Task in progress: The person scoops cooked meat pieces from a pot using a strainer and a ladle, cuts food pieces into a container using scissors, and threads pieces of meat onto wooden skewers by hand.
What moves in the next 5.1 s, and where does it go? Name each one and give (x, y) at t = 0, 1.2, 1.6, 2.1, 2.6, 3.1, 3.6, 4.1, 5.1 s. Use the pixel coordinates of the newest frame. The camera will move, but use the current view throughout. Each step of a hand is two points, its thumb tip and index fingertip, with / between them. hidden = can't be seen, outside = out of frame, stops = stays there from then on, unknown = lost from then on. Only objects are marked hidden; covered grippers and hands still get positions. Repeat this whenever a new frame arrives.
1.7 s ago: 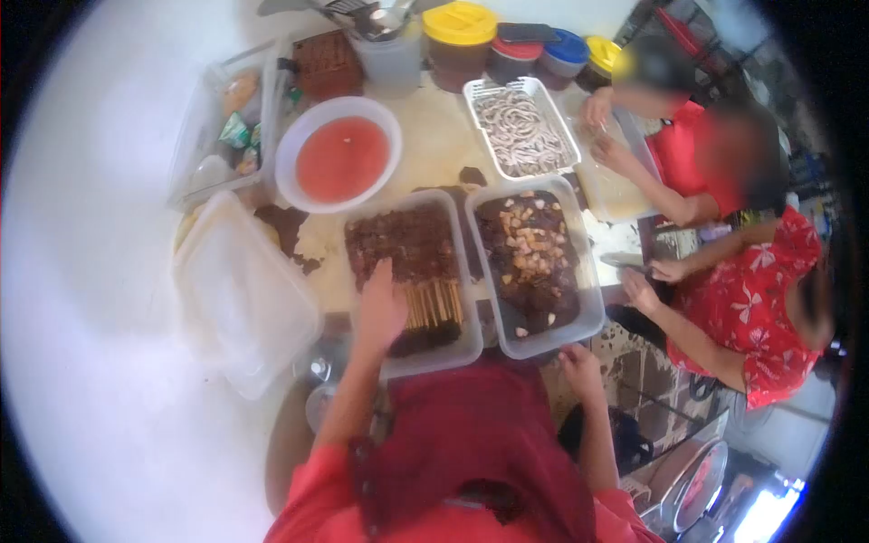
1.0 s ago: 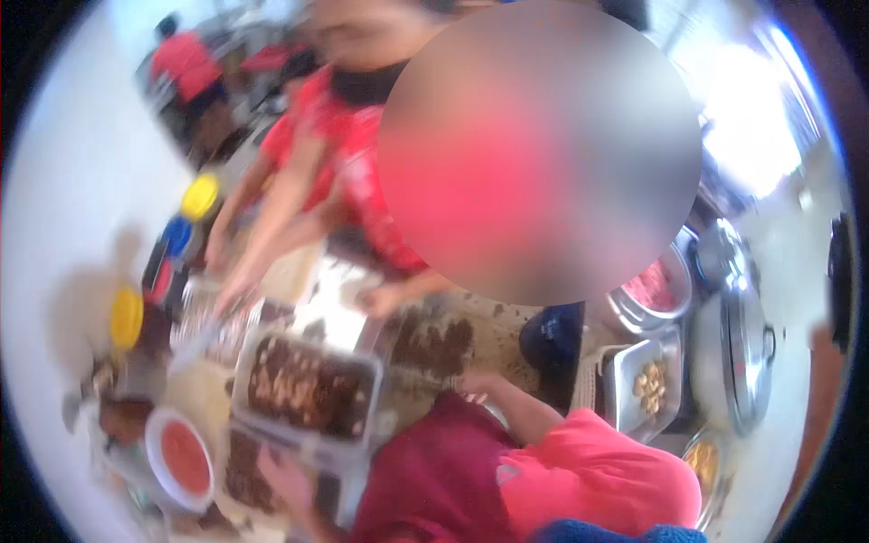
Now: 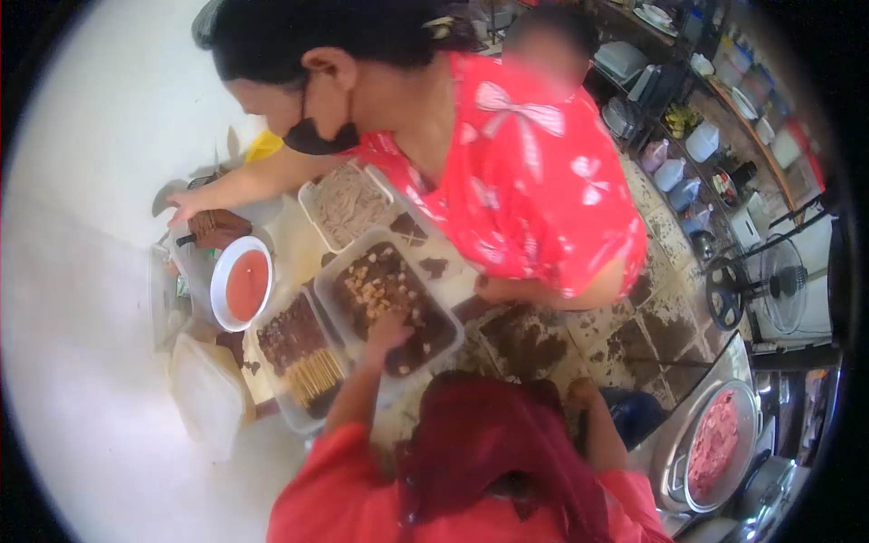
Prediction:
left hand: (409, 333)/(402, 307) (387, 326)/(382, 310) (452, 270)/(452, 257) (633, 185)/(630, 170) (650, 121)/(643, 104) (615, 60)/(607, 50) (581, 35)/(576, 35) (583, 44)/(578, 42) (616, 40)/(612, 40)
right hand: (569, 401)/(573, 396) (548, 383)/(547, 388) (589, 345)/(587, 346) (682, 192)/(678, 195) (750, 130)/(748, 131) unknown

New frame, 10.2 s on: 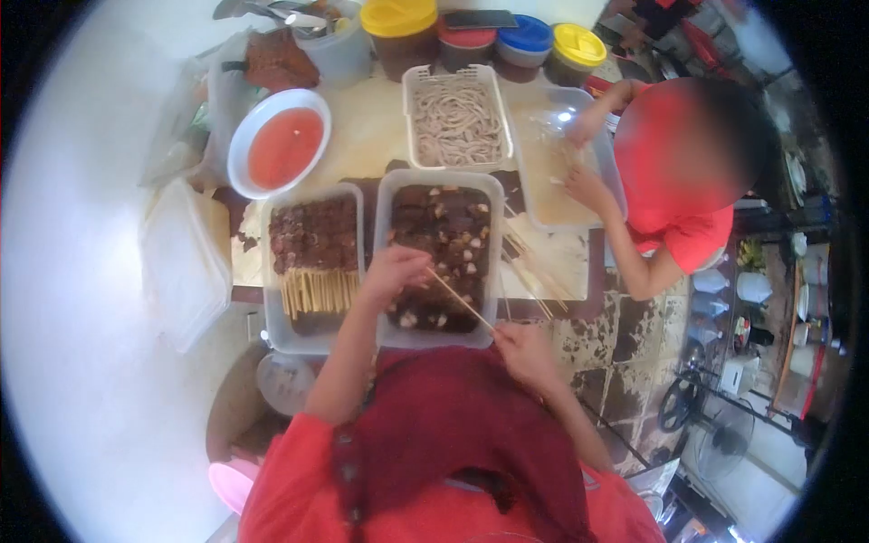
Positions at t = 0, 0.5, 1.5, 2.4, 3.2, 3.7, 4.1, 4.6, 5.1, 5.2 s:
single wooden skewer: (464, 304) (455, 298) (503, 259) (489, 277) (472, 287) (471, 291) (471, 296) (471, 298) stops
small pale piece of fat: (426, 269) (429, 257) (513, 287) (506, 308) (497, 324) (497, 327) stops
dark marinated meat piece: hidden hidden hidden (430, 268) (425, 244) (428, 243) (428, 243) (431, 247) (433, 254) (433, 255)
left hand: (423, 258)/(427, 258) (415, 247)/(428, 249) (470, 237)/(474, 221) (432, 256)/(432, 251) (414, 233)/(421, 226) (427, 241)/(431, 235) (428, 243)/(432, 238) (432, 245)/(436, 242) (435, 248)/(441, 251) (433, 248)/(440, 252)
right hand: (498, 336)/(495, 332) (480, 331)/(479, 329) (516, 296)/(512, 298) (510, 321)/(505, 321) (505, 336)/(500, 331) stops

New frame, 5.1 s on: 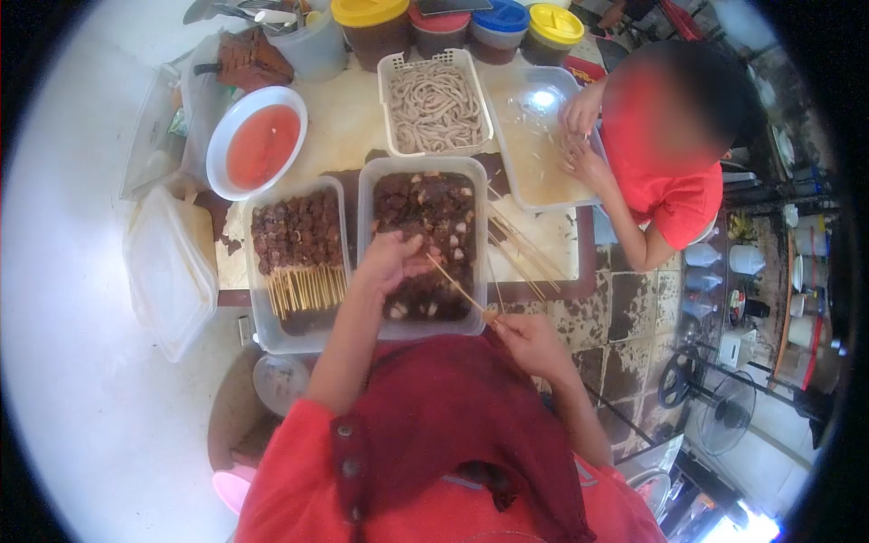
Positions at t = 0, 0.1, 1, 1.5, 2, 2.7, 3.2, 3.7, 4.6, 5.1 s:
single wooden skewer: (460, 288) (461, 288) (460, 280) (464, 279) (470, 282) (468, 286) (439, 246) (453, 235) (460, 271) (451, 280)
small pale piece of fat: (490, 318) (488, 317) (487, 309) (489, 308) (485, 307) (478, 314) (454, 279) (470, 269) (485, 305) (483, 316)
dark marinated meat piece: (417, 242) (418, 242) (426, 239) (431, 238) (411, 235) (438, 235) (442, 258) (459, 253) (474, 290) (470, 301)
left hand: (419, 235)/(425, 238) (417, 235)/(424, 239) (419, 221)/(429, 225) (423, 225)/(433, 225) (405, 215)/(417, 214) (437, 214)/(446, 218) (436, 239)/(447, 243) (433, 242)/(432, 241) (413, 244)/(418, 236) (414, 245)/(413, 233)
right hand: (499, 327)/(496, 320) (496, 325)/(493, 318) (494, 319)/(489, 316) (495, 320)/(492, 318) (490, 333)/(483, 329) (480, 325)/(474, 331) (461, 291)/(461, 297) (473, 281)/(470, 282) (490, 315)/(489, 314) (490, 327)/(489, 327)

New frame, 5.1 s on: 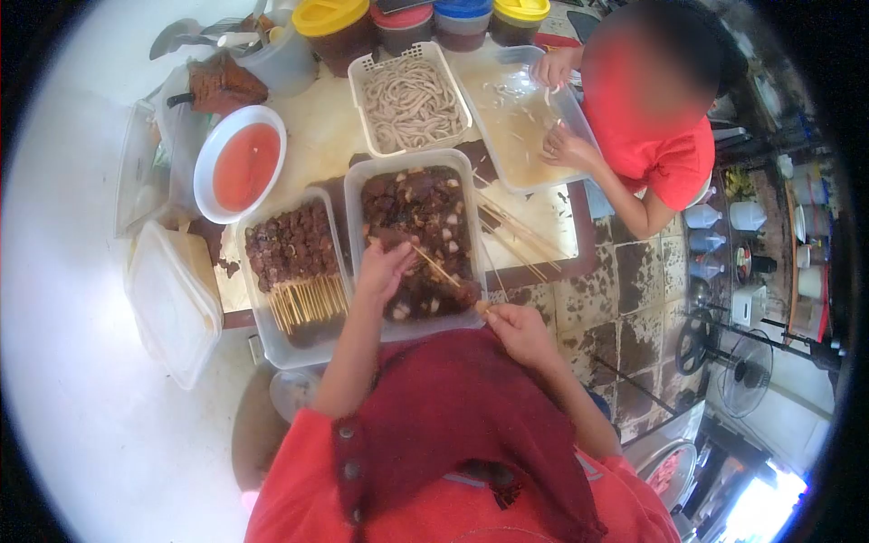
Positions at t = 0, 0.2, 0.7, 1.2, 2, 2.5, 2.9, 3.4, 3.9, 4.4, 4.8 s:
dark marinated meat piece: (390, 239) (391, 238) (395, 239) (399, 241) (400, 245) (406, 250) (414, 237) (418, 243) (419, 245) (420, 243) (427, 239)
left hand: (405, 244)/(403, 232) (405, 240)/(404, 229) (406, 240)/(407, 235) (408, 244)/(409, 237) (401, 238)/(411, 239) (408, 240)/(417, 241) (397, 221)/(417, 226) (404, 227)/(416, 227) (410, 232)/(418, 230) (410, 229)/(421, 230) (419, 219)/(427, 220)

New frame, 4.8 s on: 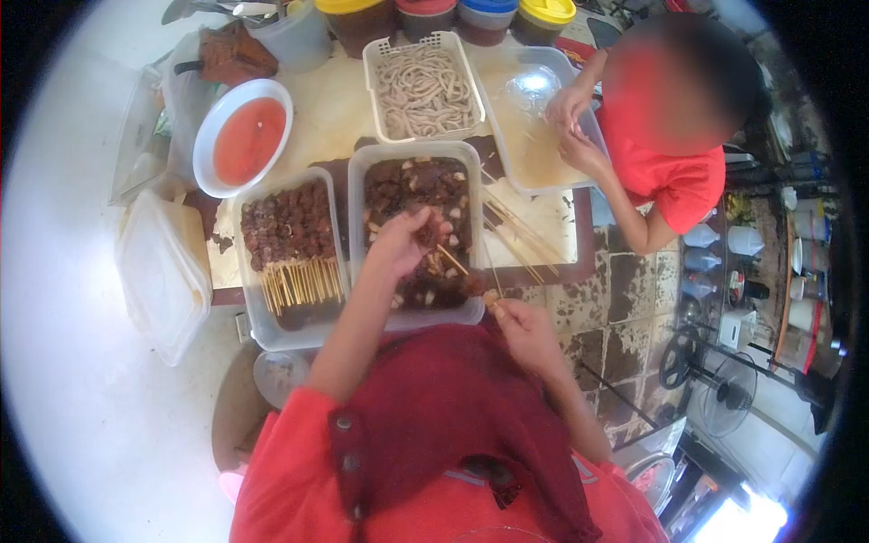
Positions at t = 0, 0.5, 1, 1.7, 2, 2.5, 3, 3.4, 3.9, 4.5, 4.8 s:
single wooden skewer: (458, 265) (466, 261) (473, 267) (477, 256) (475, 260) (482, 256) (472, 253) (465, 260) (473, 261) (456, 269) (454, 274)
small pale piece of fat: (490, 296) (499, 294) (511, 298) (508, 295) (508, 297) (512, 295) (500, 295) (491, 296) (491, 296) (482, 305) (481, 306)
dark marinated meat piece: (475, 284) (484, 281) (494, 284) (494, 280) (493, 281) (498, 279) (487, 275) (480, 277) (482, 278) (469, 288) (466, 289)
dark marinated meat piece: (430, 231) (426, 220) (430, 226) (445, 219) (442, 221) (451, 218) (451, 214) (439, 219) (447, 214) (426, 228) (426, 233)
left hand: (425, 210)/(433, 212) (430, 214)/(435, 208) (430, 218)/(432, 206) (438, 205)/(438, 201) (445, 206)/(444, 199) (438, 200)/(445, 196) (438, 201)/(444, 195) (427, 203)/(434, 199) (430, 202)/(444, 195) (424, 205)/(433, 210) (419, 213)/(427, 217)
right hand: (498, 310)/(495, 309) (507, 308)/(499, 305) (521, 309)/(513, 306) (513, 308)/(506, 307) (516, 309)/(508, 308) (514, 308)/(507, 308) (503, 308)/(500, 303) (497, 308)/(492, 300) (498, 308)/(495, 313) (490, 316)/(486, 308) (490, 317)/(488, 317)

